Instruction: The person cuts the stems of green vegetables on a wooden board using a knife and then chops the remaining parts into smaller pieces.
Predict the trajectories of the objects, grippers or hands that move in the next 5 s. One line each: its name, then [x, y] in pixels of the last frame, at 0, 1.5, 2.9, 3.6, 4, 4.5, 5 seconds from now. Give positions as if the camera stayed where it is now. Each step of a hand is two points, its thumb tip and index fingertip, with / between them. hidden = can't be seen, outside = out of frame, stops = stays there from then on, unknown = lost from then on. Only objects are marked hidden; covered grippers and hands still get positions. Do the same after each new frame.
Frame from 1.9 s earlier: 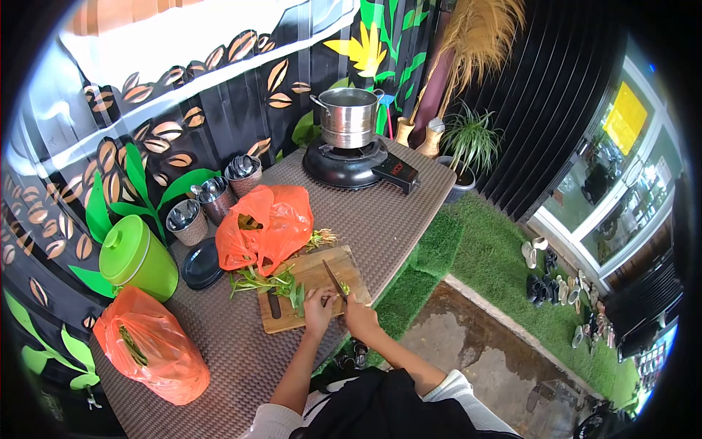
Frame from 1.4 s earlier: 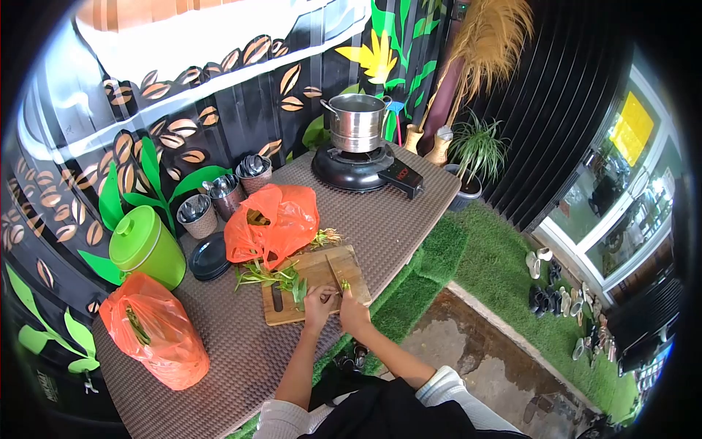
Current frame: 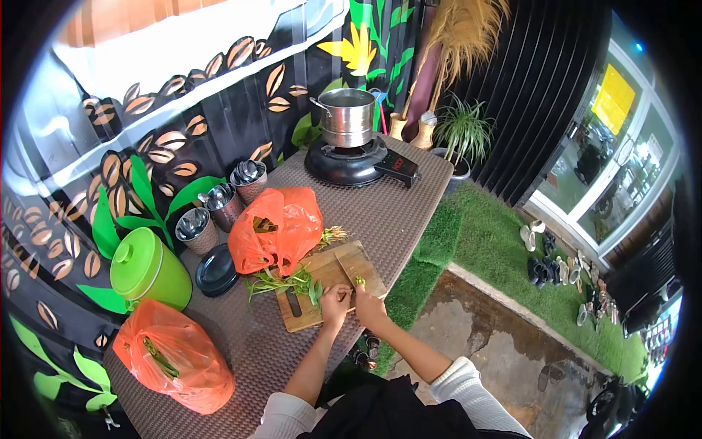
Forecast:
leafy green vegetable stalk: hidden hidden [311, 288] [311, 288] [310, 282] [319, 271] [330, 273]
left hand: [349, 288]/[348, 286] [347, 293]/[346, 289] [351, 287]/[352, 284] [305, 272]/[301, 266] [306, 279]/[294, 275] [311, 252]/[307, 249] [307, 251]/[304, 248]

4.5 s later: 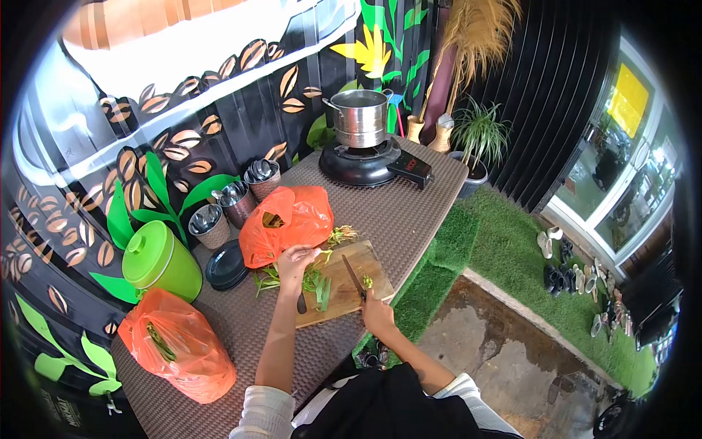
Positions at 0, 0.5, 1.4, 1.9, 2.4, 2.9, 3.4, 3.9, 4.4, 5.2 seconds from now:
leafy green vegetable stalk: [322, 267] [333, 269] [327, 286] [338, 282] [342, 290] [334, 288] [342, 291] stops
left hand: [316, 248]/[312, 245] [312, 247]/[309, 244] [330, 288]/[326, 289] [345, 280]/[345, 278] [357, 289]/[356, 285] [347, 284]/[345, 281] [360, 288]/[358, 286] [359, 288]/[357, 287] stops

